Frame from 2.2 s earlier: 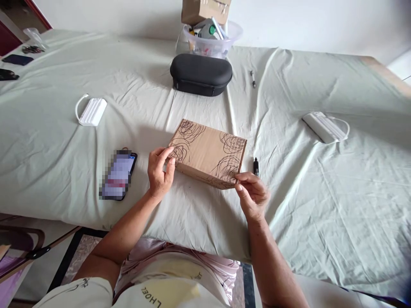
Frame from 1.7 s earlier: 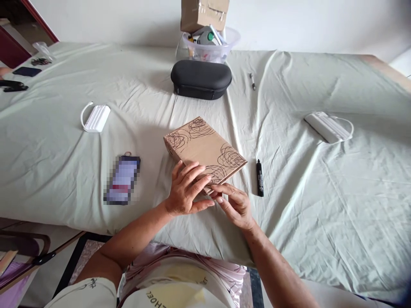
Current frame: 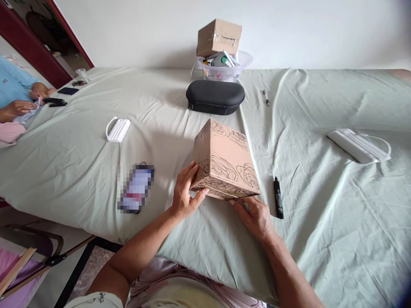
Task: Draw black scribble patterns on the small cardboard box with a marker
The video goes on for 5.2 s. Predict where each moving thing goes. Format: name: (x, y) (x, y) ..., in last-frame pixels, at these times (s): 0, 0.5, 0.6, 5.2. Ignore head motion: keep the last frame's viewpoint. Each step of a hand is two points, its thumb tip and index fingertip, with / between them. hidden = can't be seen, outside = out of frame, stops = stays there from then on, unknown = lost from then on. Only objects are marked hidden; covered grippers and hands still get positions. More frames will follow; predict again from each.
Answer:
small cardboard box with black scribbles: (223, 161) (213, 159) (213, 159) (228, 168)
left hand: (206, 188)/(198, 166) (200, 188)/(201, 175) (200, 190)/(202, 179) unknown
right hand: (232, 199)/(234, 204) (242, 197)/(248, 185) (241, 196)/(243, 191) (247, 188)/(247, 202)

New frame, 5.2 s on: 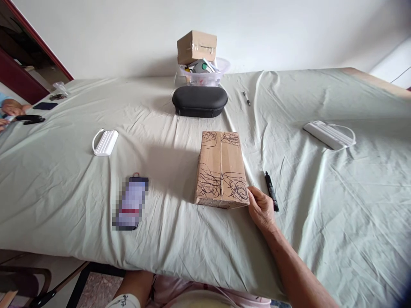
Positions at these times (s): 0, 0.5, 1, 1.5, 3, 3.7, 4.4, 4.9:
small cardboard box with black scribbles: (222, 169) (221, 170) (219, 169) (220, 172) (215, 173) (211, 169) (207, 172) (206, 167)
right hand: (242, 187)/(243, 200) (244, 186)/(241, 199) (256, 189)/(249, 182) (235, 202)/(239, 189) (242, 201)/(232, 178) (220, 202)/(227, 177) (218, 204)/(224, 181) (215, 206)/(217, 201)

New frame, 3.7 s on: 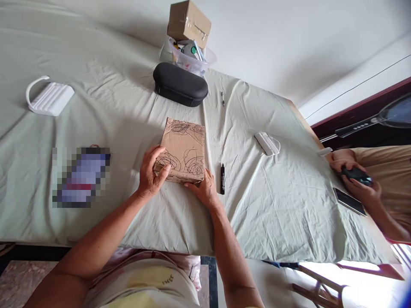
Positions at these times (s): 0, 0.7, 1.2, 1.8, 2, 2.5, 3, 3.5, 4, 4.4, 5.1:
small cardboard box with black scribbles: (182, 151) (177, 154) (177, 149) (177, 151) (183, 155) (183, 155) (183, 147) (183, 146) (186, 148) (185, 150) (186, 164)
left hand: (167, 165)/(165, 148) (156, 157)/(153, 140) (181, 178)/(170, 157) (177, 178)/(169, 161) (171, 178)/(173, 167) (159, 170)/(165, 160) (164, 167)/(152, 154) (159, 168)/(154, 159) (174, 171)/(153, 157) (164, 168)/(148, 153) (155, 172)/(147, 153)
right hand: (183, 182)/(194, 162) (181, 184)/(191, 164) (178, 185)/(181, 181) (176, 190)/(173, 187) (182, 189)/(179, 176) (201, 174)/(204, 162) (198, 174)/(201, 167) (200, 174)/(202, 166) (185, 172)/(211, 162) (202, 175)/(217, 163) (218, 181)/(217, 174)

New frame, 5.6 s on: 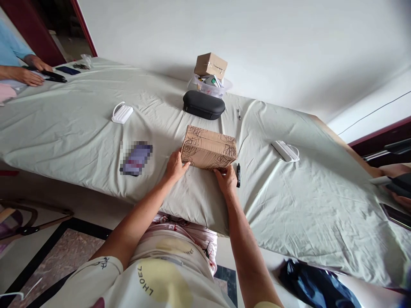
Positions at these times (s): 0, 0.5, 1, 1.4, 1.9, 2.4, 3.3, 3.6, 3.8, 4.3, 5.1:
small cardboard box with black scribbles: (209, 148) (210, 148) (210, 148) (208, 155) (203, 152) (203, 153) (202, 152) (201, 154) (201, 155) (207, 152) (206, 154)
left hand: (189, 161)/(182, 151) (187, 157)/(180, 148) (192, 159)/(183, 145) (189, 158)/(186, 148) (202, 177)/(196, 155) (200, 175)/(198, 156) (179, 157)/(186, 150) (177, 153)/(183, 149) (178, 153)/(180, 143) (197, 172)/(200, 159) (192, 164)/(197, 157)
right hand: (215, 168)/(224, 172) (220, 167)/(228, 159) (225, 166)/(230, 161) (224, 169)/(224, 166) (206, 175)/(202, 172) (226, 167)/(223, 163) (204, 173)/(211, 175) (196, 180)/(204, 180) (193, 182)/(200, 182) (195, 179)/(192, 177) (222, 166)/(226, 155)

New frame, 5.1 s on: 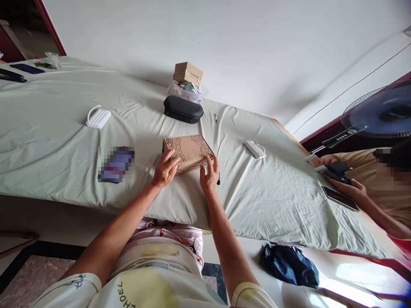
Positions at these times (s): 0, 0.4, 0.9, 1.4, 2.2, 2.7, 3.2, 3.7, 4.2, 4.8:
small cardboard box with black scribbles: (188, 154) (189, 151) (190, 149) (195, 152) (197, 153) (194, 152) stops
left hand: (175, 165)/(180, 158) (174, 163)/(170, 148) (175, 163)/(165, 143) (176, 159)/(167, 145) (173, 157)/(170, 143) (173, 161)/(168, 155) (171, 161)/(167, 157) (172, 160)/(167, 159) (170, 160)/(165, 157) (169, 160)/(165, 160)
right hand: (203, 165)/(206, 154) (204, 167)/(208, 158) (201, 166)/(204, 164) (205, 166)/(216, 158) (215, 168)/(216, 162) (201, 164)/(206, 165) (197, 166)/(204, 165) (197, 166)/(204, 166) (200, 171)/(204, 161) (201, 172)/(203, 170)

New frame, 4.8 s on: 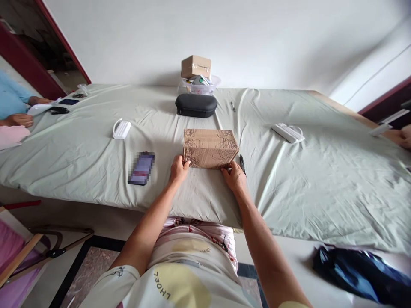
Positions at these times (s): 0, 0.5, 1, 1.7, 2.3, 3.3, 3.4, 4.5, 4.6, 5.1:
left hand: (187, 161)/(184, 162) (186, 158)/(186, 160) (193, 158)/(190, 150) (204, 173)/(207, 163) (189, 162)/(194, 154) (189, 163)/(193, 163) (189, 163)/(193, 163) (200, 165)/(188, 152) (200, 166)/(186, 149) (192, 165)/(189, 153)
right hand: (223, 169)/(226, 167) (224, 167)/(228, 158) (227, 166)/(227, 165) (233, 161)/(234, 160) (219, 165)/(223, 163) (212, 169)/(218, 170) (211, 170)/(218, 173) (231, 166)/(229, 164) (232, 166)/(229, 165) (221, 168)/(225, 166)

